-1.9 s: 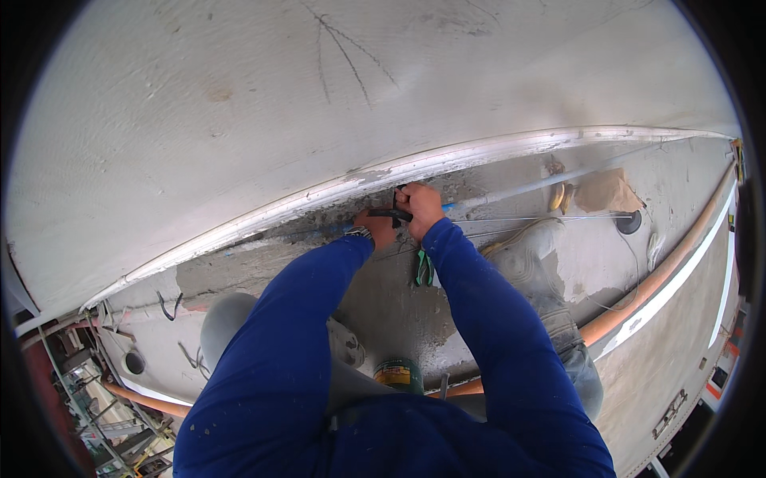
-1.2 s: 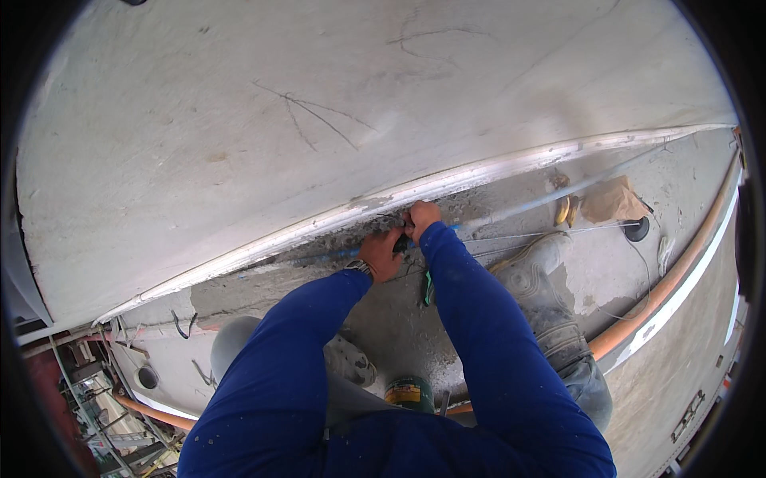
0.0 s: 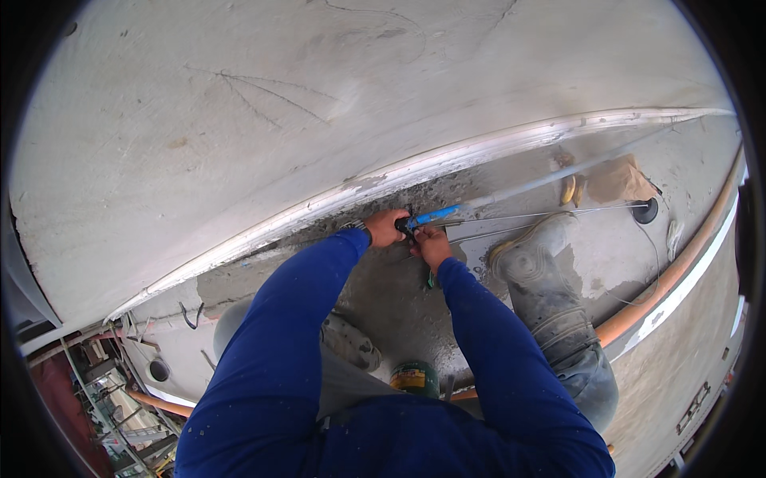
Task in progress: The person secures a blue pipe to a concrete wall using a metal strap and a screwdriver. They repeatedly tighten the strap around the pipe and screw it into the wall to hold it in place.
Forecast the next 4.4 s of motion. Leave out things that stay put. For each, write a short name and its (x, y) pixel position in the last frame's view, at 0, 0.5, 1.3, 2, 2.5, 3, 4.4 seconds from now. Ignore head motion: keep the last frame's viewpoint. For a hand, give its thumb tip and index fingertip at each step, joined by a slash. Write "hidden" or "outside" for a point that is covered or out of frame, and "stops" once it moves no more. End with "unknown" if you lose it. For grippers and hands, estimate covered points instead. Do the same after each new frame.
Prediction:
black flexible strap: (408, 233) (408, 235) (414, 233) (421, 262) (420, 265) (419, 264) (408, 224)
right hand: (415, 234)/(411, 232) (410, 247)/(414, 250) (417, 246)/(412, 249) (427, 303)/(429, 298) (428, 311)/(431, 308) (425, 313)/(426, 308) (398, 203)/(405, 203)

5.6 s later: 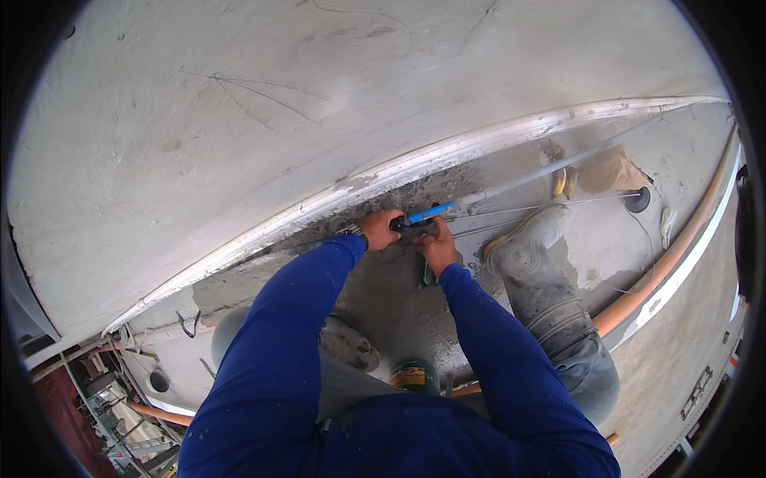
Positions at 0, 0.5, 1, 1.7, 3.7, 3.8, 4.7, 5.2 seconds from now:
black flexible strap: (414, 231) (400, 226) (403, 238) (410, 251) (401, 227) stops
right hand: (424, 237)/(423, 225) (402, 229)/(402, 234) (403, 249)/(406, 257) (411, 275)/(418, 285) (390, 197)/(387, 204) (389, 196)/(387, 204) (386, 199)/(391, 203) (383, 199)/(392, 199)

